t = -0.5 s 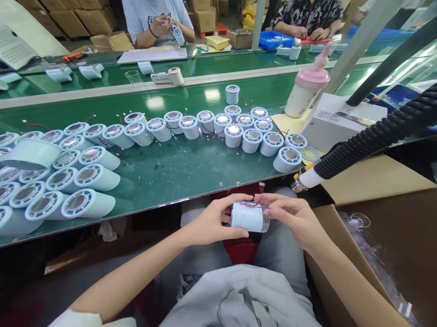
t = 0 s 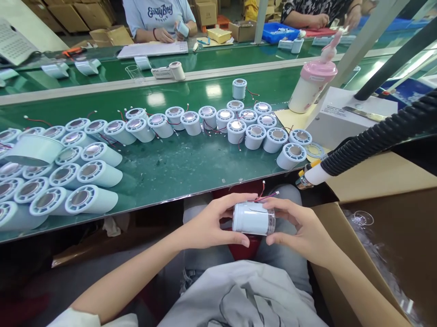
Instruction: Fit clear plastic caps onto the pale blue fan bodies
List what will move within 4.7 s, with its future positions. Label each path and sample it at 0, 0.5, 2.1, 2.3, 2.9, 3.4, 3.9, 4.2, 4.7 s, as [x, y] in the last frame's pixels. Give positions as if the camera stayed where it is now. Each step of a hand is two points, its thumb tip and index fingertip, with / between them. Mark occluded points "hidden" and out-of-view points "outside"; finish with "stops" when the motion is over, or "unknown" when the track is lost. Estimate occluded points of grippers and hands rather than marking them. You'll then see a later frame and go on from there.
clear plastic cap: hidden hidden hidden hidden hidden [330, 259] [262, 218] [266, 220] [269, 222]

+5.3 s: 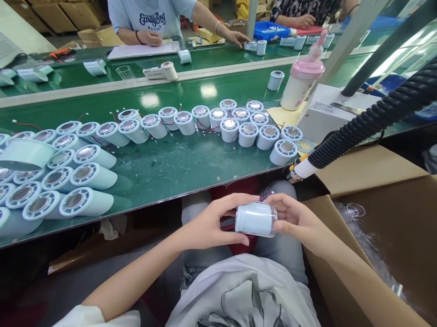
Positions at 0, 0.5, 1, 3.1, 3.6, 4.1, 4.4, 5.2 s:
pale blue fan body: [253, 220] [254, 221] [254, 221] [197, 79] stops
clear plastic cap: [265, 221] [265, 222] [264, 223] [228, 89] stops
pale blue fan body: [26, 154] [26, 154] [26, 154] outside outside [237, 199] [244, 214] [252, 211]
clear plastic cap: hidden hidden hidden hidden hidden [288, 220] [265, 202] [262, 213]
left hand: [253, 248]/[260, 199] [251, 250]/[260, 202] [251, 244]/[260, 203] [21, 145]/[8, 145] [28, 131]/[32, 128] [241, 182]/[248, 199] [256, 211]/[257, 211] [255, 236]/[259, 197]
right hand: [269, 224]/[263, 206] [270, 201]/[263, 215] [268, 200]/[249, 229] unknown

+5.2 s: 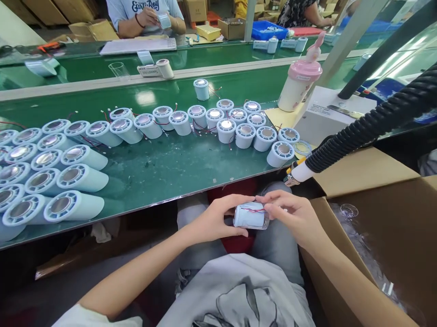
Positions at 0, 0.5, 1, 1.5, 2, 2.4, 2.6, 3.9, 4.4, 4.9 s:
pale blue fan body: [249, 215] [249, 219] [250, 223] [251, 225] [253, 228] [251, 223] [256, 226] [192, 76] stops
clear plastic cap: [259, 217] [261, 221] [262, 225] [263, 227] [266, 230] [262, 225] [251, 226] [193, 81] stops
pale blue fan body: [197, 115] [197, 115] [197, 115] [197, 115] [197, 115] [197, 115] [197, 115] [197, 115] [177, 94] [223, 208]
left hand: [252, 240]/[256, 201] [251, 246]/[256, 199] [248, 252]/[258, 203] [246, 253]/[259, 206] [246, 256]/[261, 212] [250, 243]/[254, 203] [251, 257]/[259, 205] [187, 104]/[185, 98] [192, 99]/[187, 97] [230, 186]/[232, 202]
right hand: [264, 206]/[268, 221] [263, 237]/[262, 214] [267, 228]/[261, 210] [267, 209]/[262, 215] [261, 203]/[253, 234] [270, 237]/[260, 211] [266, 243]/[261, 211] unknown

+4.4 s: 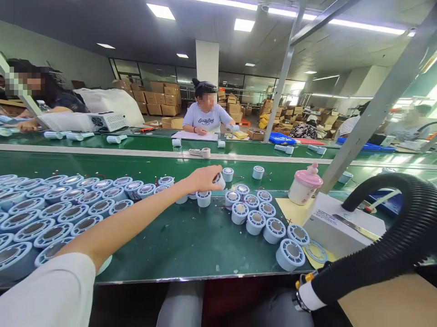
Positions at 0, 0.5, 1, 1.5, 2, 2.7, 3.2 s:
pale blue fan body: [218, 182] [231, 314] [247, 326] outside outside outside outside
left hand: [227, 185]/[223, 181] [243, 283]/[242, 308] outside/[260, 314] outside/[261, 302] outside/[267, 315] outside/[270, 325] outside

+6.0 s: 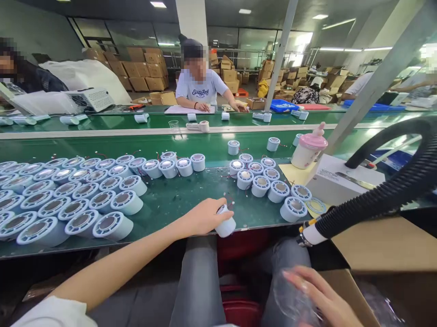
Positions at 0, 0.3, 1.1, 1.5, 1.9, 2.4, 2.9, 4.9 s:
pale blue fan body: [224, 222] [237, 276] [256, 265] [258, 262] [261, 269] [262, 272] [263, 274] hidden
clear plastic cap: [292, 295] [265, 265] [269, 275] [268, 271] [274, 281] [275, 284] [276, 287] hidden
left hand: [232, 214]/[226, 218] [249, 269]/[250, 280] [257, 304]/[265, 256] [259, 285]/[262, 245] [260, 312]/[270, 253] [258, 314]/[271, 257] [256, 315]/[272, 258] unknown
right hand: [291, 311]/[281, 275] [262, 276]/[245, 253] [271, 266]/[279, 285] [271, 293]/[267, 263] [278, 299]/[275, 267] [279, 281]/[273, 265] [279, 259]/[273, 278] unknown

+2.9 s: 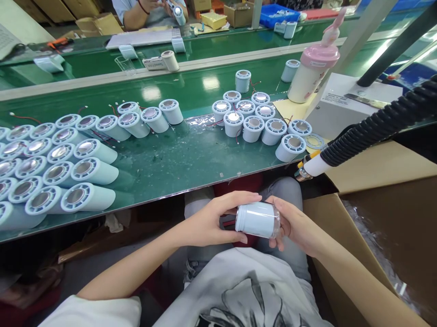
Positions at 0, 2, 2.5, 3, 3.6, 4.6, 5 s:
pale blue fan body: [171, 111] hidden [174, 124] [210, 177] [243, 208] [253, 216] [254, 218]
clear plastic cap: hidden hidden hidden hidden [259, 212] [265, 218] [266, 219]

